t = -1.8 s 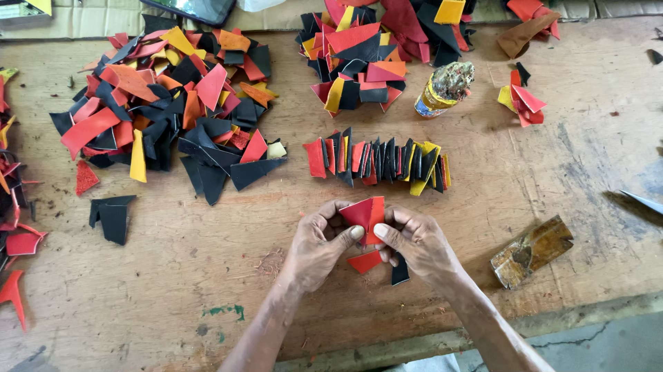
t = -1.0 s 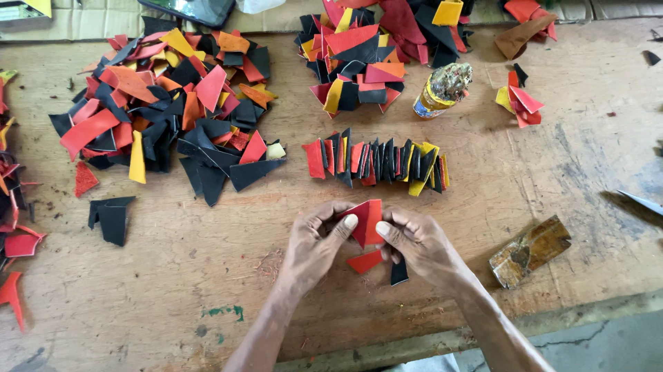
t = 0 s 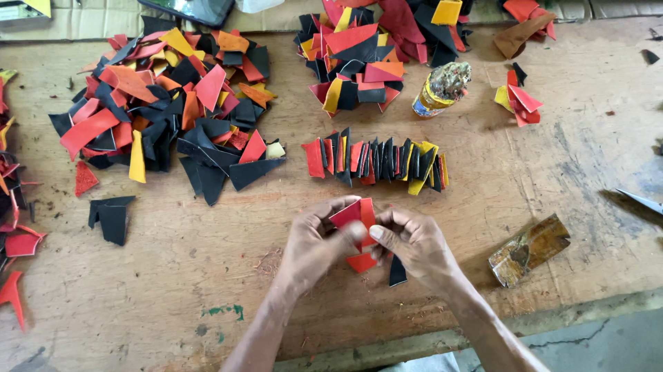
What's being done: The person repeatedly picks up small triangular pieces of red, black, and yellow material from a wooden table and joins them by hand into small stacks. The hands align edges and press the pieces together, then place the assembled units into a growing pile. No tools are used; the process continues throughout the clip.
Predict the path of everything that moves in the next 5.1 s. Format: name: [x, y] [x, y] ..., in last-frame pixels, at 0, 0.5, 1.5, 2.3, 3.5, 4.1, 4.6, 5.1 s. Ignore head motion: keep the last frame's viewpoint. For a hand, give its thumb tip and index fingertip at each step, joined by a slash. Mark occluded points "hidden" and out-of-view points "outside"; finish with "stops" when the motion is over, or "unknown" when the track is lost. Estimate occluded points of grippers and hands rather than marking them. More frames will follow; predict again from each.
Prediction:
joined two-tone red piece: [357, 218] [356, 221] [354, 225] [352, 240] [353, 250] [352, 47] [357, 44] [357, 44]
long orange-red tapered piece: [362, 262] [362, 262] [362, 262] [362, 262] [362, 262] [362, 262] [362, 262] [385, 248]
left hand: [360, 228]/[357, 202] [359, 222]/[360, 215] [360, 226]/[350, 201] [364, 235]/[348, 195] [345, 210]/[342, 188] [300, 193]/[298, 179] [294, 205]/[289, 185] [331, 229]/[324, 215]
right hand: [372, 233]/[367, 230] [371, 233]/[367, 237] [363, 244]/[360, 243] [362, 258]/[360, 256] [352, 261]/[364, 262] [408, 168]/[393, 163] [400, 276]/[389, 247] [407, 262]/[411, 247]

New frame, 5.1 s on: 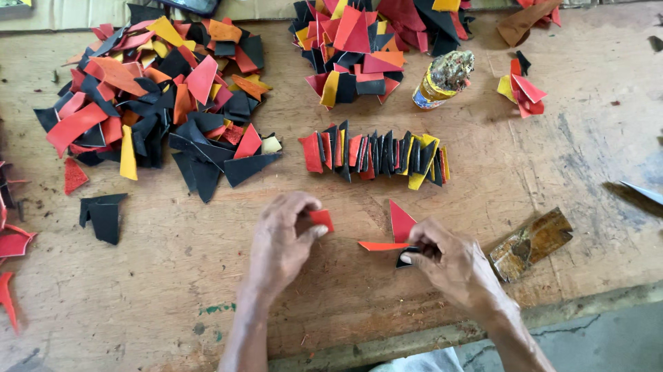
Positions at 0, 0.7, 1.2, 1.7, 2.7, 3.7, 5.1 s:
long orange-red tapered piece: [383, 246] [381, 268] stops
small black tapered piece: [405, 258] [413, 252] [380, 239] [378, 237] [369, 229] [366, 230] [367, 235]
short orange-red piece: [321, 219] [372, 244] [361, 232] [359, 231] [349, 223] [349, 226] [350, 234]
left hand: [327, 226]/[320, 212] [369, 242]/[373, 232] [361, 241]/[358, 220] [359, 240]/[356, 208] [352, 227]/[349, 207] [353, 224]/[354, 210] [352, 224]/[356, 215]
right hand: [405, 259]/[409, 243] [418, 256]/[408, 242] [386, 243]/[386, 213] [386, 248]/[382, 224] [378, 241]/[374, 216] [381, 224]/[371, 212] [369, 222]/[368, 212]

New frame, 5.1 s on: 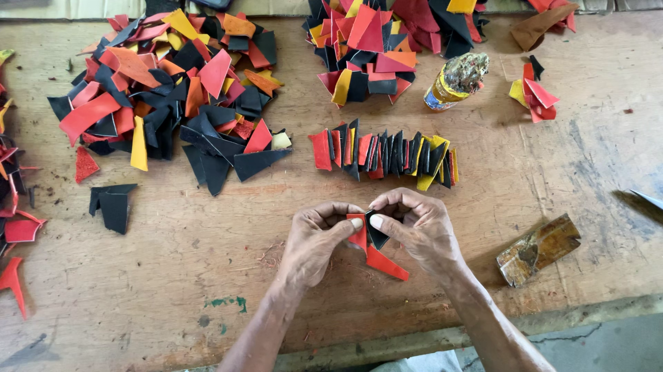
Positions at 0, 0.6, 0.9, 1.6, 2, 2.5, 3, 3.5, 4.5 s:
small black tapered piece: [376, 230] [377, 242] [374, 226] [378, 231] [377, 231] [375, 221] [377, 223] [380, 213] [377, 209]
short orange-red piece: [356, 230] [361, 240] [357, 225] [362, 228] [362, 229] [358, 217] [359, 220] [362, 212] [361, 205]
right hand: [375, 219]/[374, 209] [371, 227]/[372, 218] [380, 222]/[376, 211] [380, 223]/[378, 219] [377, 223]/[376, 223] [382, 226]/[378, 215] [382, 231]/[377, 220] [383, 225]/[379, 213] [377, 225]/[376, 211]

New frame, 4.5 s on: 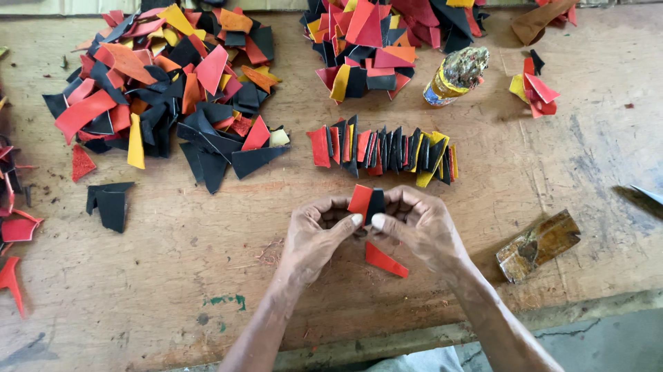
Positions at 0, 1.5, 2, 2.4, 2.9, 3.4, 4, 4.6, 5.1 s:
pinkish-red triangular piece: hidden [412, 220] [412, 220] [412, 220] [402, 222] hidden hidden [394, 230] [394, 230]
small black tapered piece: [376, 205] [368, 240] [391, 177] [362, 93] stops
short orange-red piece: [359, 202] [359, 241] [374, 174] [377, 89] stops
yellow four-sided piece: hidden hidden hidden hidden hidden hidden [397, 220] [377, 245] [401, 213]
narrow orange-red wedge piece: hidden hidden hidden hidden hidden hidden [388, 217] [350, 207] [353, 214]
black pointed piece: hidden hidden hidden hidden hidden hidden [405, 199] [339, 195] [356, 200]
small bunch of black and yellow pieces: hidden hidden hidden hidden [451, 160] [462, 160] [379, 212] [322, 201] [342, 197]
left hand: [359, 218]/[360, 203] [366, 221]/[364, 224] [326, 188]/[327, 179] [359, 209]/[354, 193] [382, 227]/[378, 195] [425, 177]/[453, 142] [379, 196]/[392, 183] [341, 202]/[341, 181] [342, 206]/[338, 185]
right hand: [376, 221]/[375, 207] [370, 235]/[373, 235] [399, 183]/[382, 171] [408, 233]/[426, 202] [440, 191]/[459, 171] [461, 171]/[470, 150] [409, 241]/[411, 211] [387, 251]/[386, 243] [410, 222]/[407, 205]

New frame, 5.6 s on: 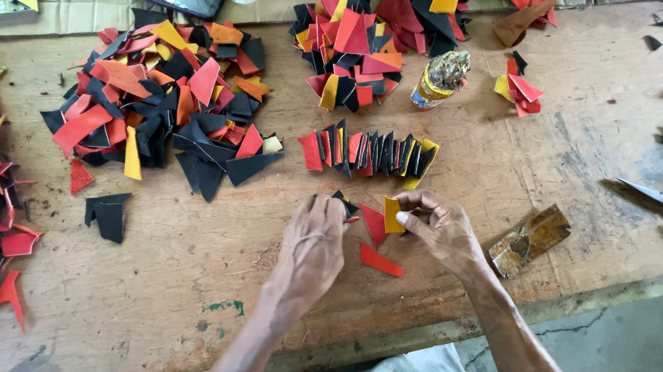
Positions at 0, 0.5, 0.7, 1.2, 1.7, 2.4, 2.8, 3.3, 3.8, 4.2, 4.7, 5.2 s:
yellow four-sided piece: [394, 215] [393, 217] [393, 216] [393, 215] [393, 212] [378, 214] [376, 214] [389, 208] [370, 216] [365, 213] [369, 205] [364, 209]
narrow orange-red wedge piece: [351, 219] [340, 215] [338, 214] [337, 238] [359, 203] [360, 217] [359, 217] [337, 206] [347, 214] stops
left hand: [338, 221]/[337, 219] [329, 215]/[331, 211] [318, 223]/[336, 207] [311, 231]/[322, 236] [360, 205]/[367, 192] [359, 212]/[367, 203] [359, 211]/[366, 206] [344, 207]/[329, 196] [349, 208]/[341, 199] [347, 206]/[344, 193] stops
right hand: [399, 218]/[394, 200] [399, 218]/[393, 202] [399, 218]/[394, 202] [400, 217]/[396, 201] [402, 217]/[400, 197] [386, 217]/[382, 197] [385, 219]/[381, 200] [394, 216]/[398, 193] [376, 213]/[376, 197] [370, 211]/[371, 197] [377, 212]/[380, 194] [371, 216]/[368, 193]

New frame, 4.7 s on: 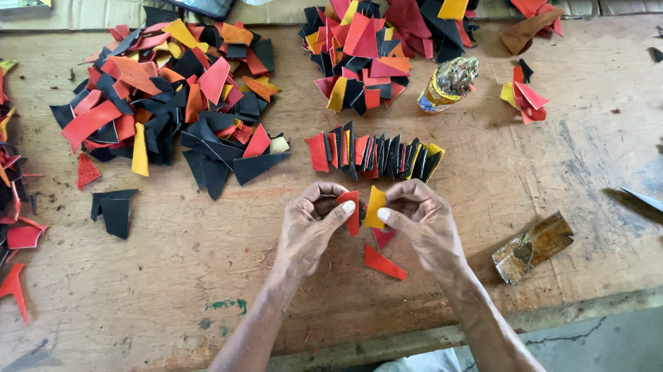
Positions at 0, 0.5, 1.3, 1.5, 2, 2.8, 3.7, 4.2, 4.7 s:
yellow four-sided piece: [375, 208] [369, 211] [368, 213] [368, 212] [368, 214] [368, 211] [389, 215] [377, 213] [382, 211]
narrow orange-red wedge piece: [350, 211] [352, 211] [351, 214] [351, 214] [351, 216] [352, 216] [342, 205] [354, 215] [355, 247]
black pointed piece: [354, 197] [354, 197] [354, 197] [354, 197] [354, 197] [354, 197] [354, 197] [350, 205] [345, 212]
left hand: [351, 205]/[347, 194] [351, 205]/[349, 194] [352, 207]/[349, 196] [352, 207]/[349, 196] [353, 208]/[355, 197] [353, 209]/[356, 198] [336, 195]/[338, 182] [350, 213]/[352, 200] [321, 232]/[329, 204]
right hand: [383, 214]/[386, 197] [377, 219]/[374, 196] [374, 218]/[372, 195] [374, 218]/[373, 195] [372, 219]/[371, 197] [374, 215]/[371, 196] [394, 218]/[395, 206] [382, 217]/[382, 204] [388, 210]/[387, 201]

